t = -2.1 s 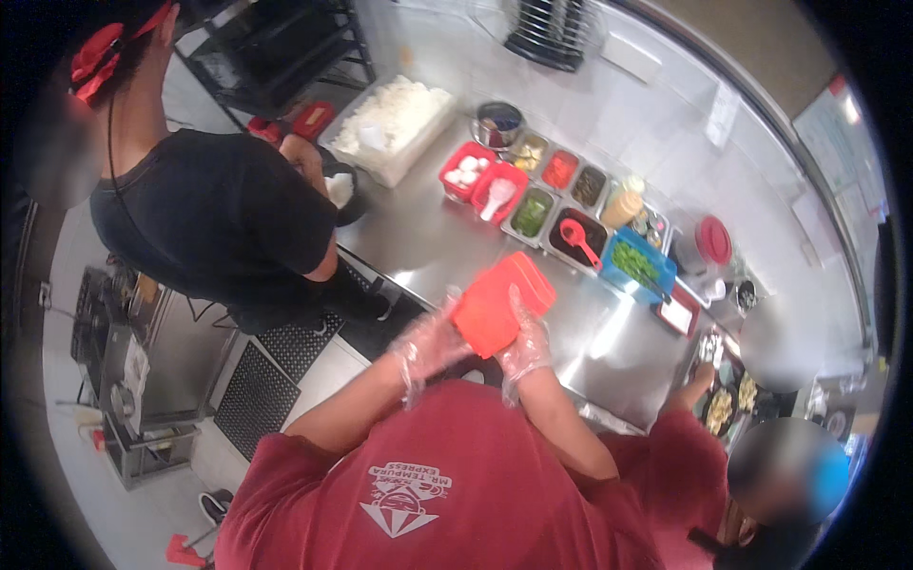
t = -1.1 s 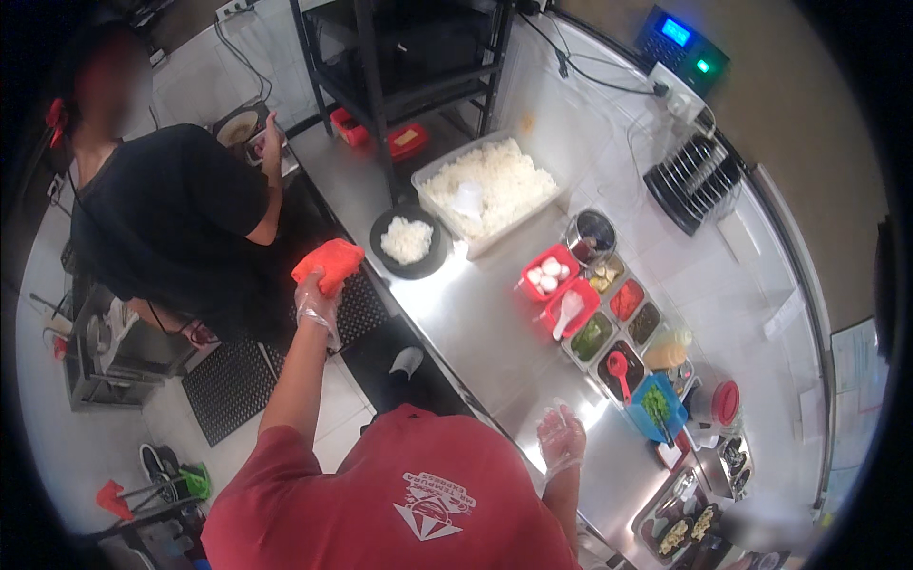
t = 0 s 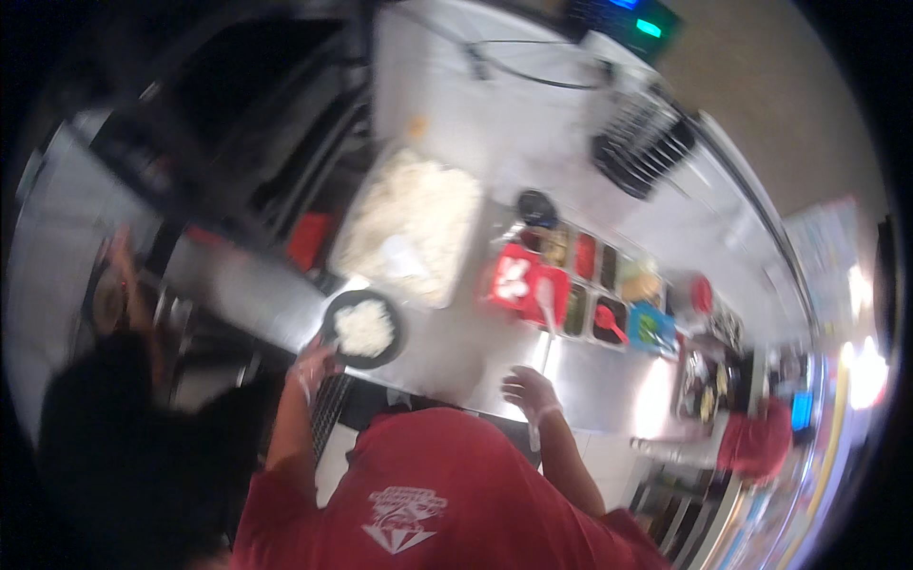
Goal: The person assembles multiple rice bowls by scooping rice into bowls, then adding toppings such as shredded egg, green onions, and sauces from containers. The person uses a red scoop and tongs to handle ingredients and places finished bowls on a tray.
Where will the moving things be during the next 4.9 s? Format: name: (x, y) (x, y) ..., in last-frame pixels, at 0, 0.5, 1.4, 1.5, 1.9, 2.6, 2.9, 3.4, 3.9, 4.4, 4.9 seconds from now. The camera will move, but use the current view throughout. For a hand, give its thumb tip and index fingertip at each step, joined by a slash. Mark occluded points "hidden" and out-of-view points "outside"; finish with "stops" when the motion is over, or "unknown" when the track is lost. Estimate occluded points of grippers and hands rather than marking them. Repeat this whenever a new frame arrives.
black bowl of white rice: (364, 329) (431, 363) (594, 386) stops
white paper order slip: (723, 207) (723, 207) (723, 207) (723, 207) (715, 185) hidden hidden hidden hidden hidden hidden
left hand: (333, 342)/(328, 328) (406, 385)/(408, 369) (637, 319)/(629, 318) (682, 257)/(674, 259) (698, 188)/(692, 185) (571, 385)/(573, 371) (589, 468)/(603, 430) (364, 517)/(318, 471) (351, 560)/(345, 553) (320, 534)/(321, 528) (363, 529)/(366, 529)
right hand: (521, 372)/(512, 368) (510, 396)/(505, 399) (560, 517)/(553, 516) (556, 525)/(550, 524) (552, 521)/(547, 517) (619, 436)/(612, 430) (566, 443)/(552, 422) (393, 483)/(399, 487) (284, 419)/(295, 422) (174, 311)/(179, 310) (209, 308)/(208, 291)

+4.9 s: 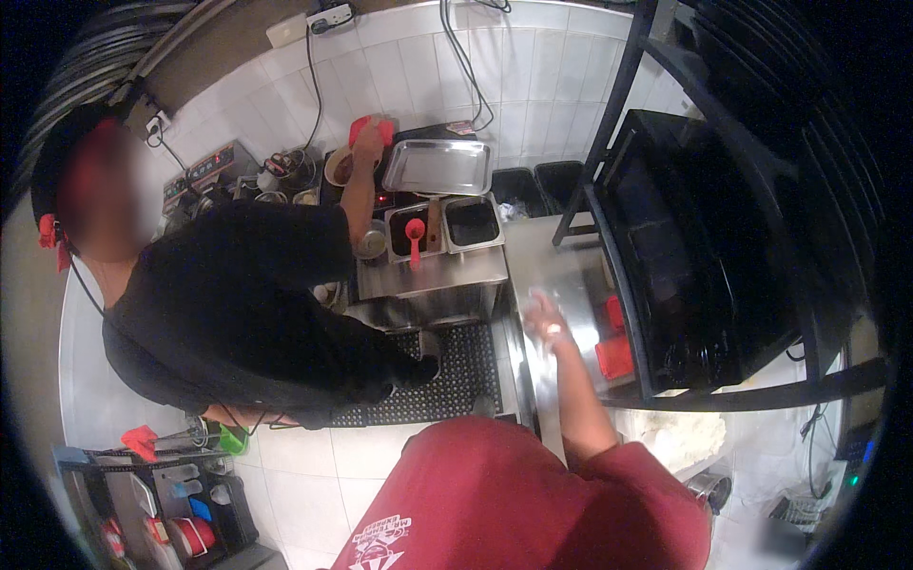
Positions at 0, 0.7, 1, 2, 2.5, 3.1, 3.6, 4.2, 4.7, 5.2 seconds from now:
left hand: (382, 507)/(382, 507) (403, 428)/(400, 419) (369, 455)/(368, 450) (435, 494)/(443, 483) (382, 518)/(387, 513) outside/(477, 569) outside (432, 520)/(433, 514) (516, 544)/(513, 540) outside
right hand: (522, 310)/(530, 293) (486, 457)/(491, 451) (466, 568)/(467, 565) outside outside outside outside outside outside outside

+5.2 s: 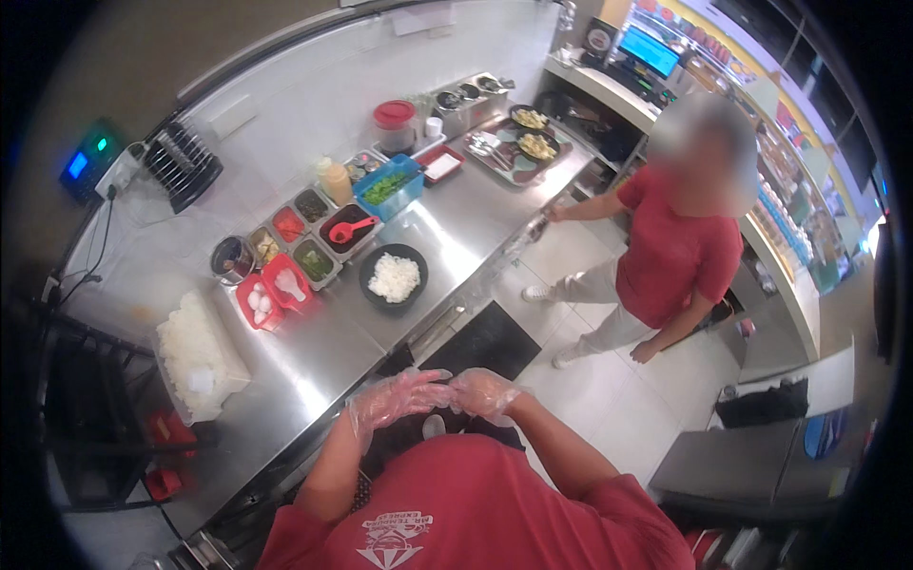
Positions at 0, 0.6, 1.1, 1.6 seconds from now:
clear plastic glove: (397, 398) (425, 320) (455, 348) (409, 366)
left hand: (409, 374)/(446, 377) (301, 390)/(310, 371) (155, 141)/(159, 140) (149, 133)/(140, 138)
right hand: (449, 401)/(455, 400) (506, 268)/(503, 281) (493, 307)/(499, 311) (443, 327)/(450, 336)

